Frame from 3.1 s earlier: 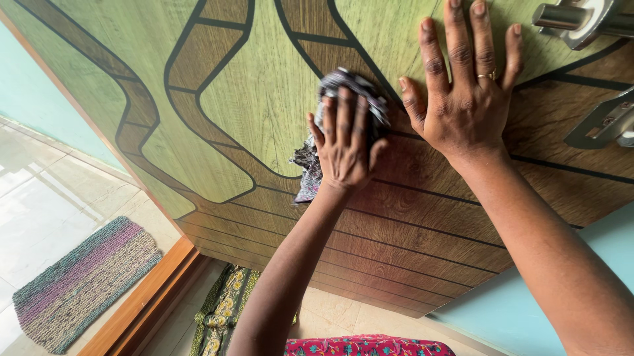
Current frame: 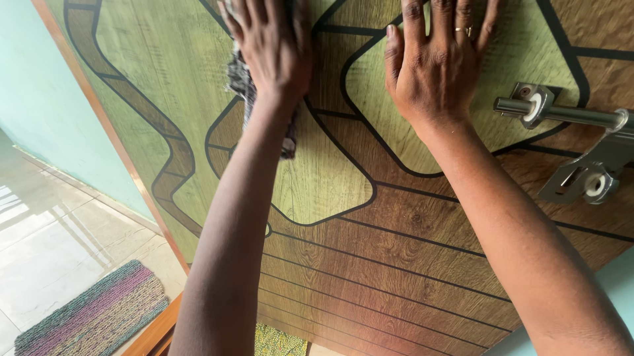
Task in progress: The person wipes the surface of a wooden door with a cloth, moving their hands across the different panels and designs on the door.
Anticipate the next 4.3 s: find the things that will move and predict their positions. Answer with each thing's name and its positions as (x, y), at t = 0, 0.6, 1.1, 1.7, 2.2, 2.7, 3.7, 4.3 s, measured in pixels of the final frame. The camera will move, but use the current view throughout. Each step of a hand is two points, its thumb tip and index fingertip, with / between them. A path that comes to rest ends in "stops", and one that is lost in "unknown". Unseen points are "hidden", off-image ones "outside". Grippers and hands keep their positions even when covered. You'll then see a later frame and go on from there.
grey patterned cloth: (256, 67) (252, 88) (253, 74) (217, 70) (326, 94) (312, 92) (259, 82) (274, 97)
left hand: (309, 18)/outside (273, 45)/(229, 20) (287, 10)/outside (212, 13)/outside (382, 72)/(374, 21) (345, 104)/(346, 62) (269, 52)/(242, 11) (287, 62)/(257, 26)
right hand: (398, 27)/outside (403, 28)/outside (409, 28)/outside (408, 20)/outside (412, 28)/outside (420, 28)/(429, 3) (416, 23)/outside (415, 30)/(425, 10)

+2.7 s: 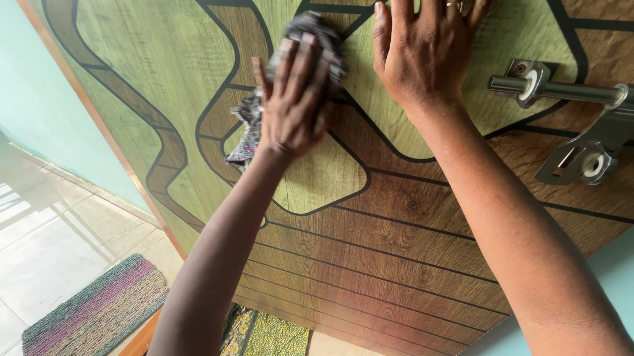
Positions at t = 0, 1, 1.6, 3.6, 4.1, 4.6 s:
grey patterned cloth: (292, 84) (238, 76) (255, 91) (276, 56) (284, 73) (317, 116)
left hand: (327, 95)/(324, 52) (246, 45)/(216, 3) (265, 54)/(232, 19) outside (323, 44)/(311, 0) (352, 121)/(352, 84)

